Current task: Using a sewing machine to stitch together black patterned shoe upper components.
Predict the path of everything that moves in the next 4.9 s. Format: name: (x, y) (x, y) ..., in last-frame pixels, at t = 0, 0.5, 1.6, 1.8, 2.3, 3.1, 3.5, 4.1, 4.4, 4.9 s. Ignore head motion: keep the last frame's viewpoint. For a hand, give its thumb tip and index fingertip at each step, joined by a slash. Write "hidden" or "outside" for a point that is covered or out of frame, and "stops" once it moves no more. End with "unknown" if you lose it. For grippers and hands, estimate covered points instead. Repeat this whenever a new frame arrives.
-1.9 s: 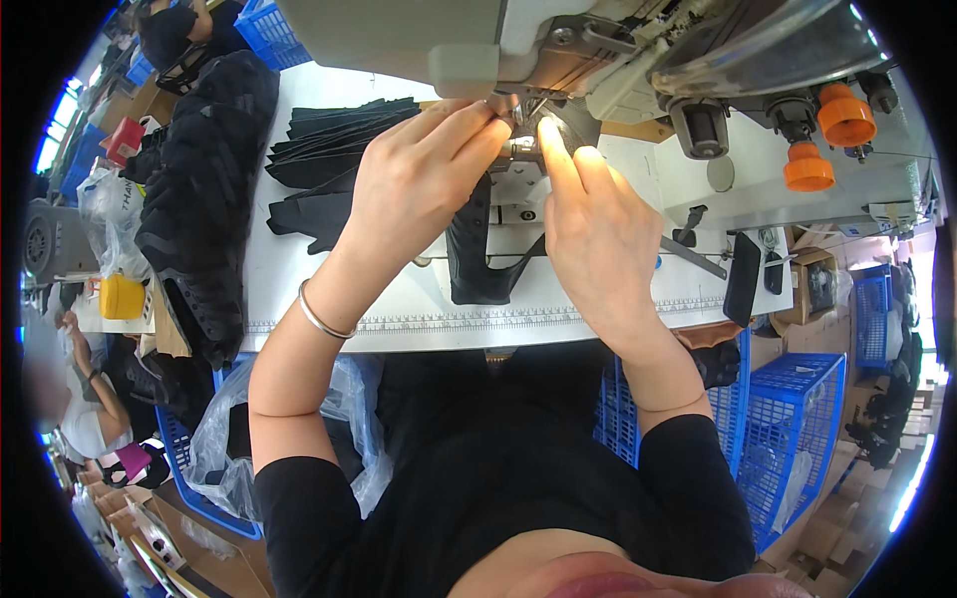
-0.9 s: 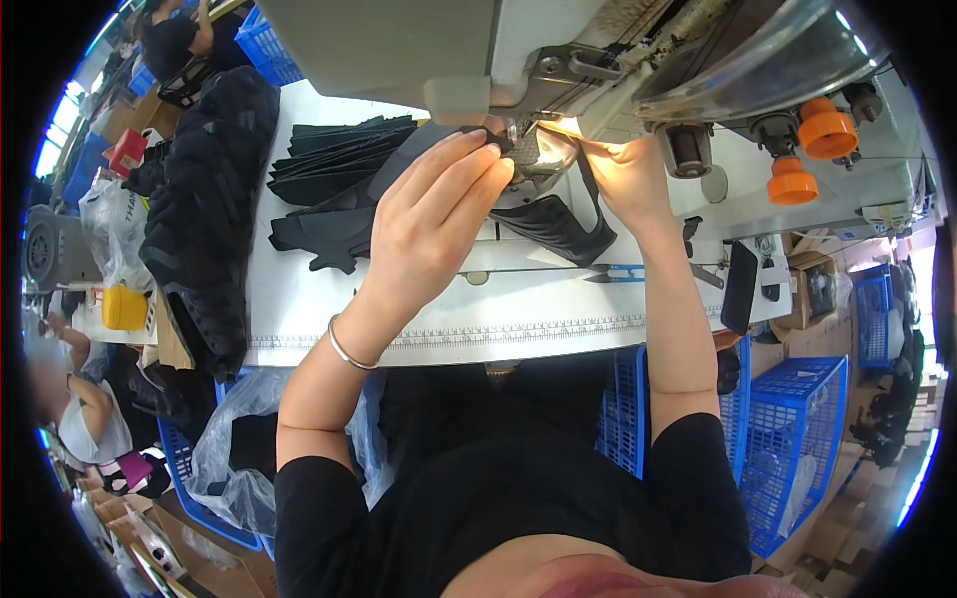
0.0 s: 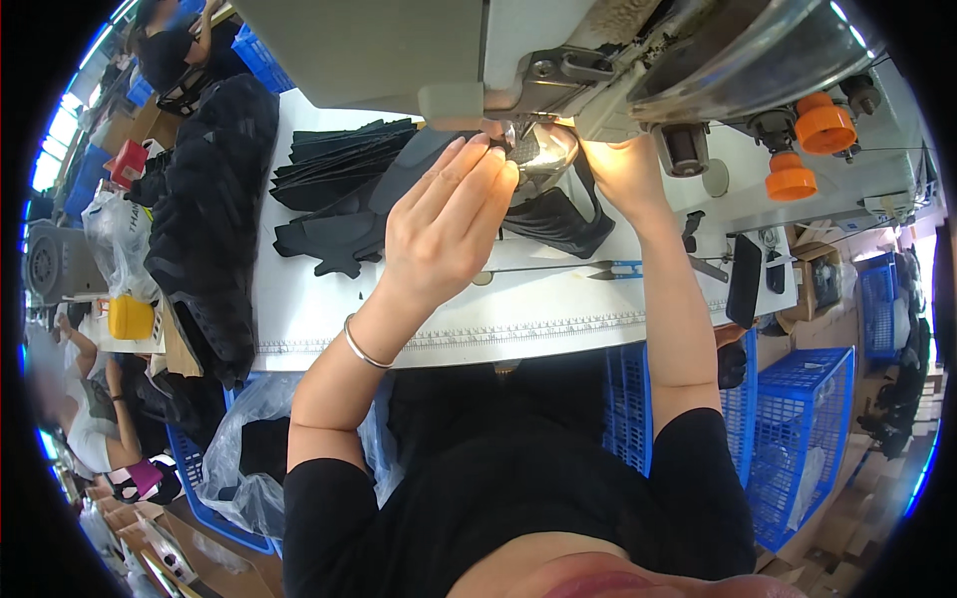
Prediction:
black patterned shoe upper: (535, 187) (475, 170) (520, 198) (512, 194) (529, 193) (537, 194) (534, 195) (517, 192) (538, 185) (537, 179)
left hand: (493, 187)/(499, 171) (400, 162)/(427, 128) (491, 202)/(503, 177) (494, 193)/(500, 162) (504, 203)/(517, 180) (511, 207)/(525, 179) (495, 201)/(515, 173) (475, 250)/(501, 171) (490, 254)/(503, 164) (496, 201)/(505, 168)
right hand: (561, 143)/(576, 124) (600, 206)/(582, 185) (552, 200)/(545, 150) (551, 197)/(545, 146) (548, 201)/(547, 150) (559, 212)/(546, 149) (546, 221)/(544, 149) (521, 218)/(546, 154) (513, 216)/(544, 154) (512, 215)/(543, 154)

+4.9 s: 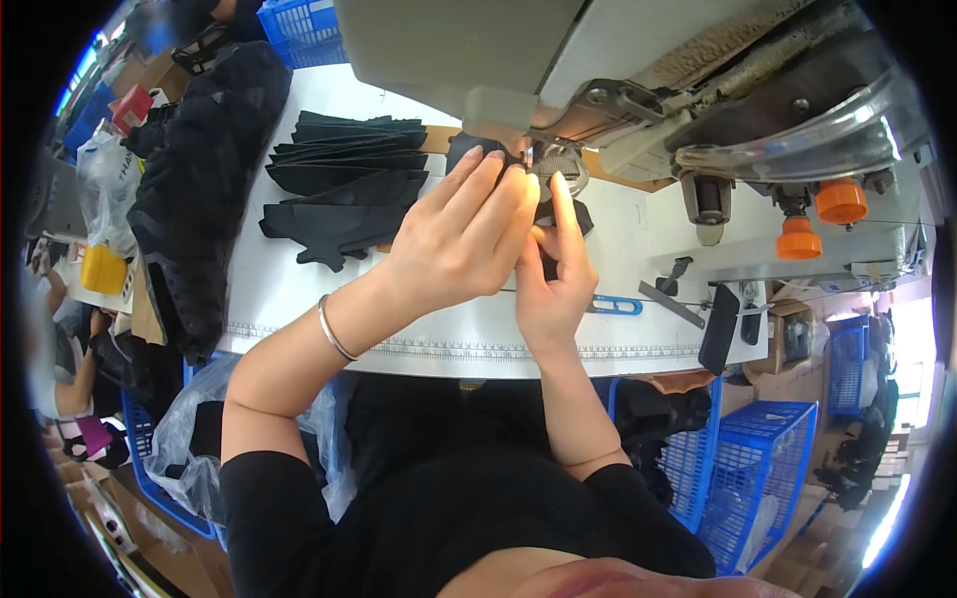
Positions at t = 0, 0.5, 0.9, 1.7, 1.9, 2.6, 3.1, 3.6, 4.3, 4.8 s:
black patterned shoe upper: (541, 202) (539, 202) (537, 200) (528, 177) (511, 169) (539, 196) (535, 197) (535, 214) (473, 182) (523, 212)
left hand: (498, 217)/(514, 186) (504, 213)/(523, 179) (497, 215)/(518, 185) (528, 223)/(526, 201) (522, 223)/(521, 203) (499, 217)/(518, 182) (491, 198)/(510, 177) (498, 190)/(511, 176) (435, 166)/(467, 138) (463, 203)/(507, 174)
right hand: (509, 234)/(551, 178) (512, 236)/(563, 179) (514, 235)/(555, 178) (564, 222)/(569, 185) (557, 210)/(553, 176) (550, 207)/(550, 178) (548, 200)/(548, 176) (552, 191)/(550, 166) (512, 232)/(513, 196) (552, 213)/(547, 184)

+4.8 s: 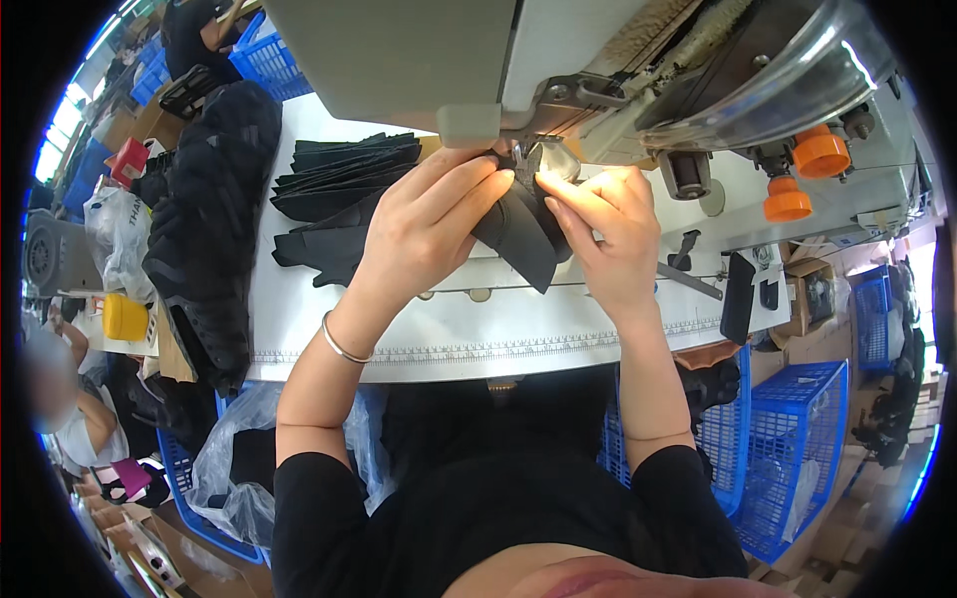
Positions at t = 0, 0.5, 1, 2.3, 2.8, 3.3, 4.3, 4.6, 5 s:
black patterned shoe upper: (520, 209) (513, 211) (523, 213) (542, 191) (548, 191) (551, 184) (548, 193) stops
left hand: (462, 209)/(498, 175) (466, 207)/(489, 178) (472, 204)/(493, 178) (538, 230)/(520, 192) (551, 229)/(525, 196) (557, 222)/(532, 202) (529, 233)/(525, 187) (513, 213)/(521, 188) (514, 208)/(519, 183)
right hand: (549, 207)/(539, 179) (543, 211)/(533, 184) (549, 205)/(538, 178) (570, 185)/(566, 160) (582, 177)/(579, 146) (595, 174)/(595, 144) (592, 185)/(588, 158) (586, 203)/(586, 166) (585, 212)/(583, 171)

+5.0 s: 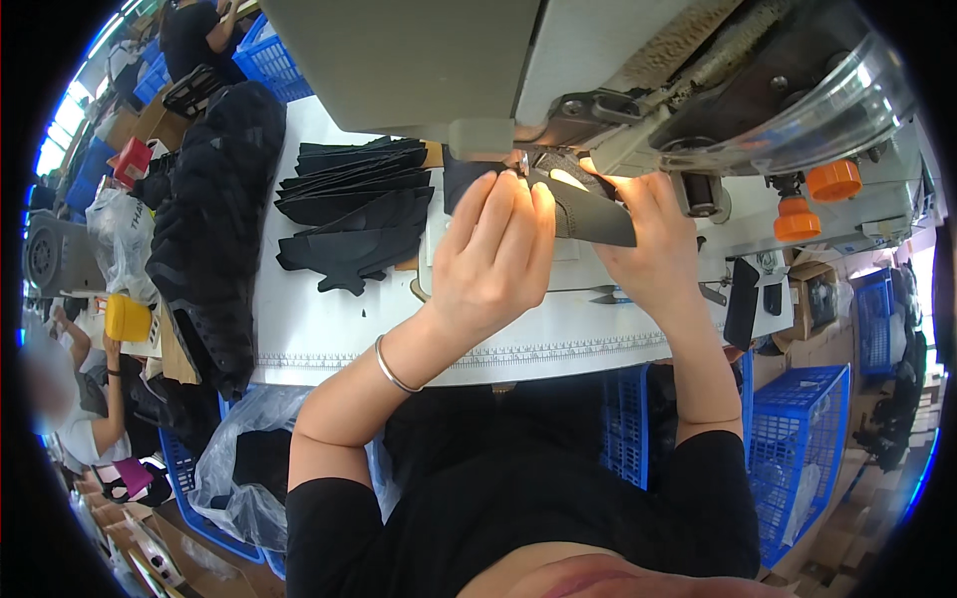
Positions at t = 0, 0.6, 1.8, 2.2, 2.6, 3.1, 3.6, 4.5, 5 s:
black patterned shoe upper: (561, 202) (550, 212) (540, 231) (540, 229) (537, 228) (542, 234) (543, 230) (550, 220) (552, 188)
left hand: (523, 216)/(528, 191) (505, 219)/(524, 188) (507, 206)/(513, 185) (497, 210)/(508, 187) (496, 208)/(509, 186) (494, 222)/(507, 200) (485, 217)/(502, 195) (473, 193)/(488, 173) (478, 196)/(492, 178)
right hand: (594, 220)/(592, 179) (578, 247)/(563, 204) (564, 262)/(556, 220) (558, 285)/(554, 242) (552, 285)/(548, 245) (561, 267)/(555, 231) (558, 252)/(550, 219) (547, 228)/(556, 181) (551, 242)/(542, 193)

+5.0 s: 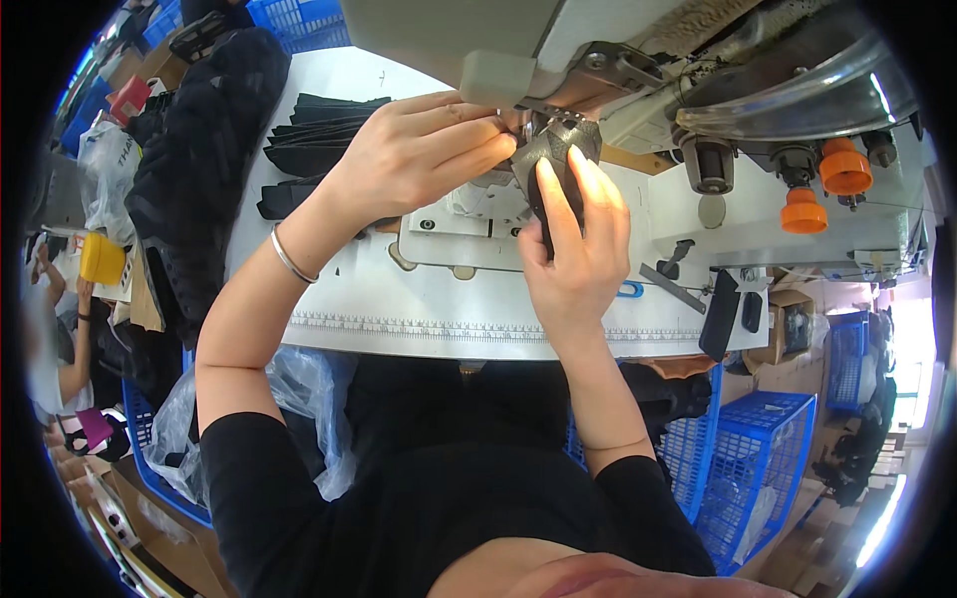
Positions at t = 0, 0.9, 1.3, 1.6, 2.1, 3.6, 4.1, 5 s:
black patterned shoe upper: (550, 161) (557, 166) (550, 166) (539, 119) (332, 159) (191, 318) (178, 244) (184, 241)
left hand: (474, 159)/(492, 142) (484, 159)/(502, 142) (482, 159)/(492, 136) (468, 127)/(495, 132) (271, 204)/(280, 149) (189, 405)/(174, 360) (234, 311)/(163, 315) (202, 283)/(152, 301)
right hand: (540, 219)/(540, 165) (588, 174)/(556, 133) (578, 151)/(555, 112) (615, 157)/(587, 116) (497, 257)/(477, 238) (217, 257)/(212, 261) (206, 228)/(211, 234) outside

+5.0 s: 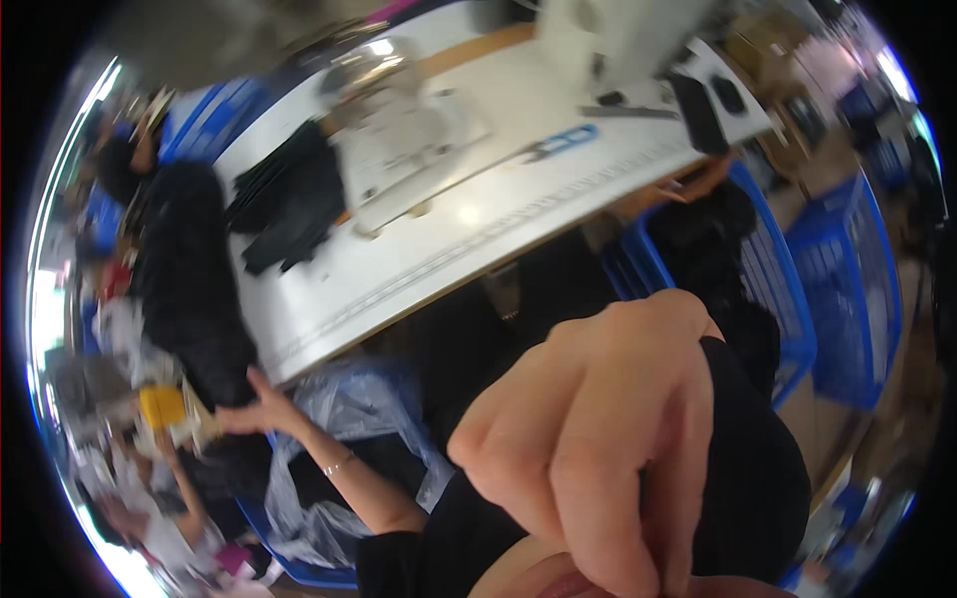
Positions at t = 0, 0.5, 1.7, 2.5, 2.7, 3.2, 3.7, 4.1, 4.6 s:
black patterned shoe upper: hidden (744, 234) (713, 243) (512, 163) (390, 89) (373, 81) stops
flat black overlay piece: (296, 224) (296, 224) (296, 224) (298, 217) (292, 202) (250, 199) stops
left hand: (243, 370)/(212, 408) (290, 254)/(266, 229) (310, 229)/(281, 213) (312, 230)/(293, 204) (300, 215)/(277, 189) (348, 154)/(350, 107) (347, 154)/(350, 112) (343, 146)/(346, 107) (345, 142)/(348, 105)
right hand: outside/(598, 595) (652, 367)/(646, 363) (690, 227)/(692, 208) (573, 149)/(537, 114) (433, 115)/(395, 103) (427, 121)/(394, 106) (428, 126)/(397, 110) (427, 117)/(394, 100) (429, 114)/(395, 98)

